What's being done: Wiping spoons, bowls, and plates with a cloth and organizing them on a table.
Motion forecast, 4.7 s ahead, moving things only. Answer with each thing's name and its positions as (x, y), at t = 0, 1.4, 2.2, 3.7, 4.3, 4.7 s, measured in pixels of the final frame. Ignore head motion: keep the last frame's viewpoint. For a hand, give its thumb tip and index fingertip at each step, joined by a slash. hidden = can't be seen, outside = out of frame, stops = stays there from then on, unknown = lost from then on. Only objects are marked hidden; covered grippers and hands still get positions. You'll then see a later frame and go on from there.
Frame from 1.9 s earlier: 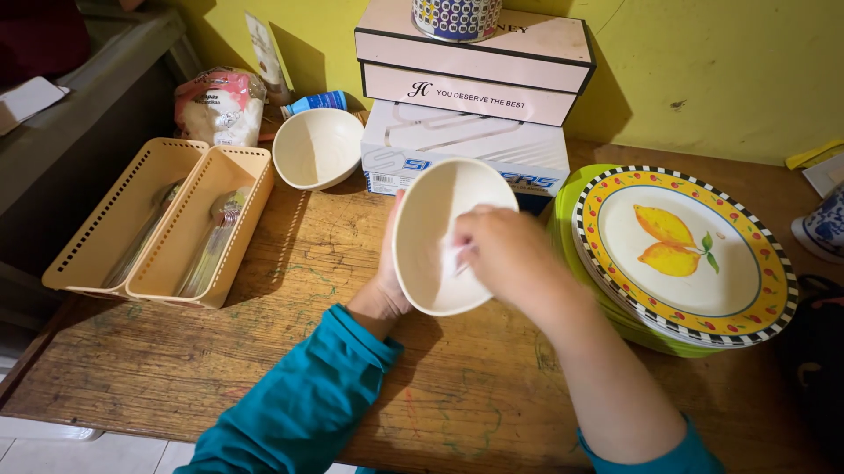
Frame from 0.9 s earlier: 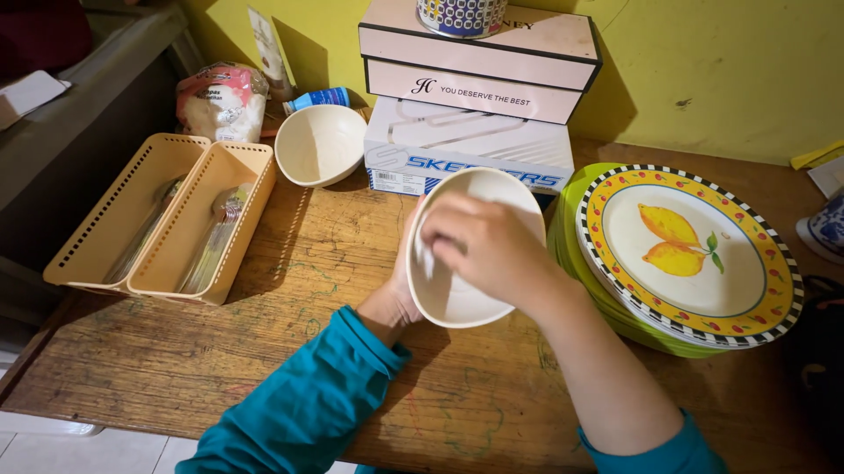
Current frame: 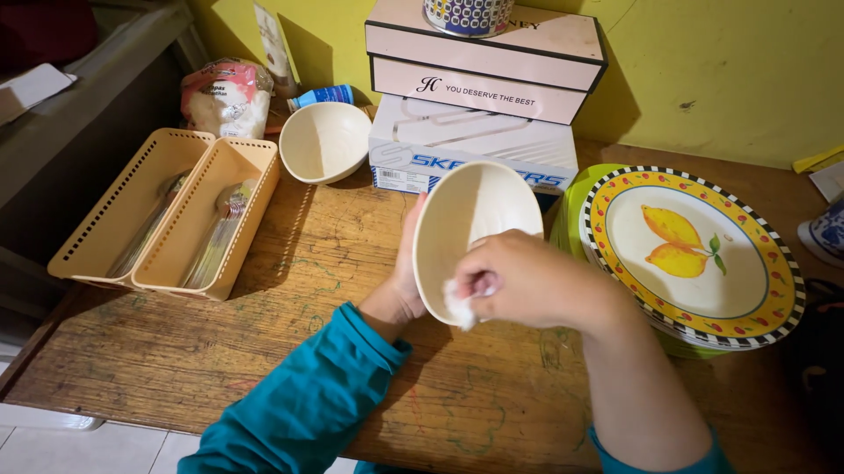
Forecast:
cream oval bowl: (476, 242) (475, 206) (491, 245) (491, 238) (493, 242) (485, 238)
crumpled white wiping tissue: (460, 305) (532, 137) (514, 244) (565, 221) (483, 286) (562, 220)
left hand: (403, 192)/(461, 226) (400, 171)/(441, 179) (438, 200)/(457, 221) (432, 195)/(452, 216) (439, 200)/(467, 221) (428, 191)/(448, 205)
right hand: (477, 296)/(462, 298) (546, 142)/(537, 134) (533, 244)/(518, 227) (564, 225)/(563, 209) (489, 273)/(472, 271) (558, 220)/(551, 207)

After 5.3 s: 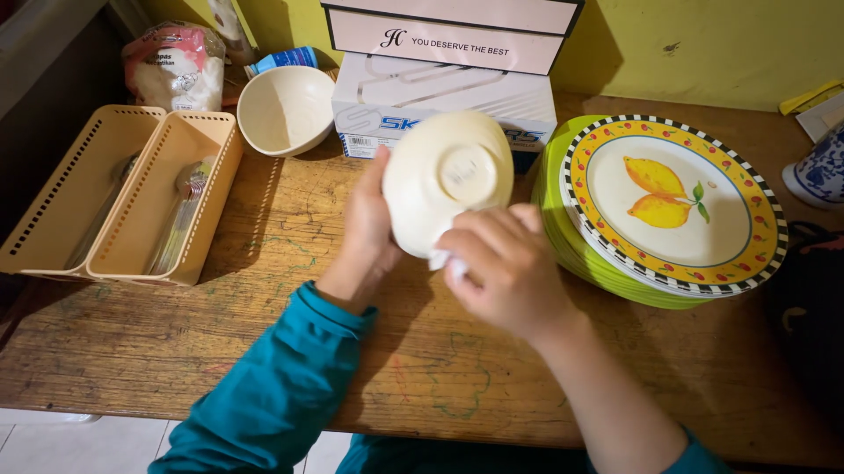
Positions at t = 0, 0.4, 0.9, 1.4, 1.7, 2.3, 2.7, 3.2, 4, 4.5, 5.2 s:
cream oval bowl: (447, 183) (473, 212) (456, 194) (482, 243) (490, 223) (459, 244) (486, 315) (479, 269) (486, 334) (472, 276) (494, 309)
crumpled white wiping tissue: (448, 263) (561, 173) (434, 265) (537, 173) (444, 209) (501, 230) (546, 247) (433, 350) (481, 286) (519, 314) (550, 256)
left hand: (375, 142)/(410, 156) (418, 159)/(438, 178) (392, 155)/(417, 175) (446, 180)/(468, 214) (439, 181)/(477, 202) (382, 218)/(421, 216) (413, 260)/(456, 283) (398, 248)/(445, 259) (451, 270)/(477, 296) (386, 243)/(431, 248) (473, 267)/(471, 284)
right hand: (455, 248)/(439, 248) (559, 171)/(551, 156) (450, 240)/(423, 248) (544, 179)/(524, 164) (453, 216)/(446, 185) (502, 310)/(493, 268) (560, 279)/(536, 230) (449, 340)/(426, 311) (489, 309)/(470, 260) (514, 323)/(511, 269) (524, 270)/(520, 281)

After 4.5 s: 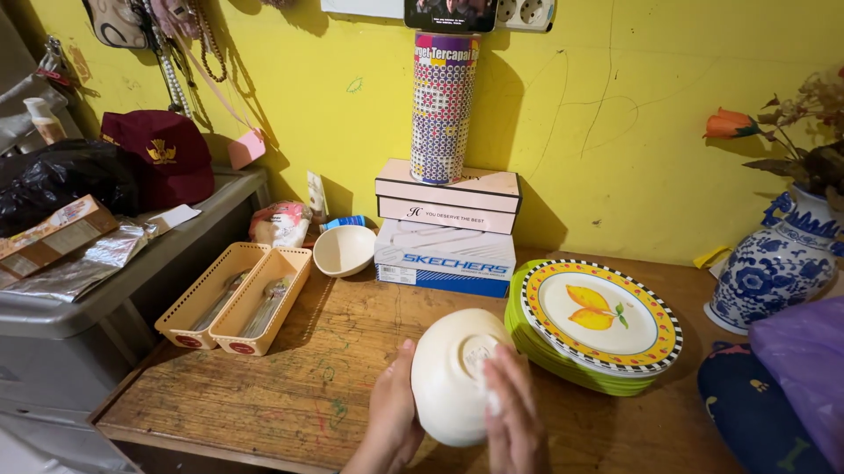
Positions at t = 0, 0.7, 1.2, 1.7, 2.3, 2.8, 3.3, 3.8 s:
cream oval bowl: (463, 377) (479, 403) (462, 404) (459, 387) (466, 401) (467, 393) (458, 373) (438, 372)
crumpled white wiping tissue: (493, 402) (521, 365) (509, 398) (433, 436) (467, 374) (491, 330) (425, 426) (464, 416)
left hand: (403, 346)/(434, 356) (460, 365)/(460, 379) (425, 342)/(431, 357) (416, 369)/(432, 347) (427, 377)/(448, 355) (438, 383)/(435, 343) (421, 366)/(426, 338) (395, 357)/(398, 354)
right hand: (490, 408)/(486, 366) (501, 374)/(502, 387) (471, 424)/(499, 419) (444, 447)/(446, 448) (461, 391)/(449, 388) (501, 342)/(493, 323) (427, 419)/(425, 421) (458, 403)/(460, 398)

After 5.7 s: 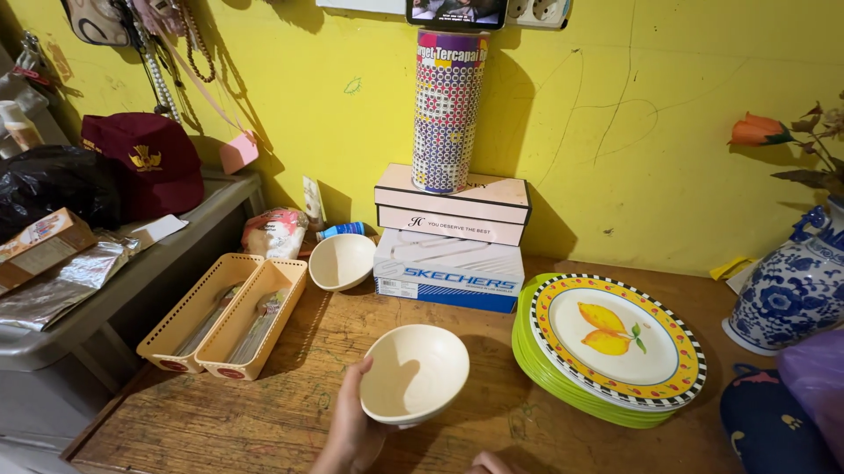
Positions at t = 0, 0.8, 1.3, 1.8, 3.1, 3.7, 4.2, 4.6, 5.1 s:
cream oval bowl: (414, 374) (449, 399) (433, 404) (440, 420) (447, 428) (433, 456) (479, 409) (458, 412) (450, 407)
crumpled white wiping tissue: hidden outside (479, 456) hidden hidden hidden (498, 468) (522, 443) (497, 427)
left hand: (368, 363)/(384, 358) (397, 383)/(422, 386) (382, 381)/(412, 385) (394, 385)/(415, 384) (403, 416)/(422, 414) outside/(417, 451) (412, 404)/(458, 415) (424, 438)/(400, 375) (414, 417)/(406, 365)
right hand: outside (433, 455)/(418, 436) (475, 433)/(460, 422) outside/(480, 464) (514, 451)/(514, 450) (531, 428)/outside (499, 441)/(513, 461) (528, 410)/(525, 438) (495, 388)/(510, 415)

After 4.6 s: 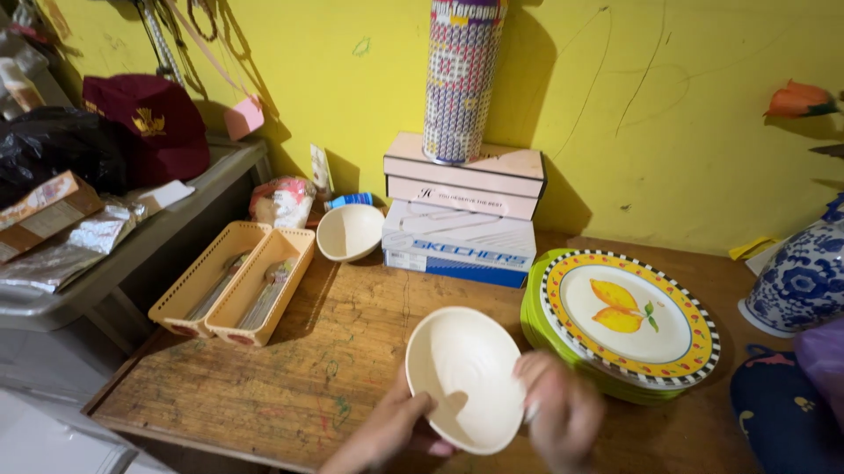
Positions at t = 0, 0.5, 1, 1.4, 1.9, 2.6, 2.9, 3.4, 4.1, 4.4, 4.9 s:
cream oval bowl: (466, 379) (458, 374) (363, 257) (333, 207) (344, 222) stops
crumpled white wiping tissue: (530, 412) (504, 395) (485, 383) (479, 378) (479, 375) (476, 381) (473, 383) (474, 382) (573, 397) (614, 396) (634, 372)
lemon plate with checkered rim: (629, 315) (629, 315) (629, 315) (629, 315) (629, 315) (629, 315) (629, 315) (629, 315) (629, 315) (623, 309) (611, 304)
left hand: (430, 402)/(407, 341) (421, 382)/(413, 331) (320, 267)/(326, 252) (305, 221)/(297, 217) (316, 221)/(312, 220) (315, 213)/(311, 219) (315, 215)/(312, 221) (315, 214)/(309, 221) (556, 278)/(509, 267) (555, 297)/(516, 276) (551, 297)/(524, 281)
right hand: (538, 380)/(533, 408) (503, 356)/(517, 383) (473, 356)/(474, 374) (458, 373)/(465, 386) (458, 369)/(464, 383) (452, 379)/(458, 387) (451, 379)/(459, 388) (450, 378)/(458, 388) (559, 370)/(564, 393) (621, 357)/(606, 393) (633, 360)/(615, 349)

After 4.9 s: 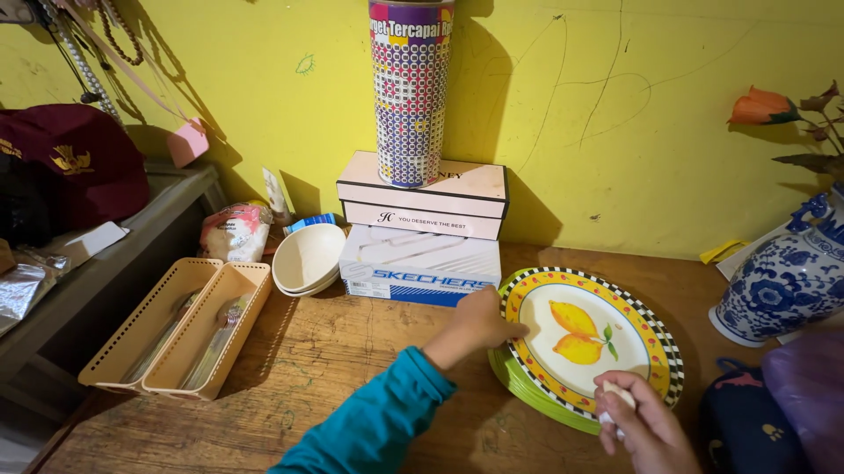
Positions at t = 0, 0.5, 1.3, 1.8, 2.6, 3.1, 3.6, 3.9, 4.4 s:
crumpled white wiping tissue: (613, 408) (576, 358) hidden hidden hidden hidden hidden hidden hidden
lemon plate with checkered rim: (584, 341) (526, 373) (410, 410) (367, 382) (370, 391) (379, 392) (417, 419) (375, 401) (384, 412)
left hand: (524, 331)/(496, 313) (452, 356)/(451, 304) (332, 394)/(336, 362) (275, 382)/(284, 357) (282, 380)/(296, 352) (284, 384)/(296, 358) (328, 393)/(342, 365) (291, 386)/(302, 363) (293, 393)/(302, 369)
right hand: (611, 397)/(594, 383) (578, 380)/(559, 334) (439, 351)/(419, 346) outside/(392, 414) (429, 420)/(418, 356) outside/(372, 446) (380, 450)/(379, 366) (409, 469)/(395, 399) outside/(383, 450)

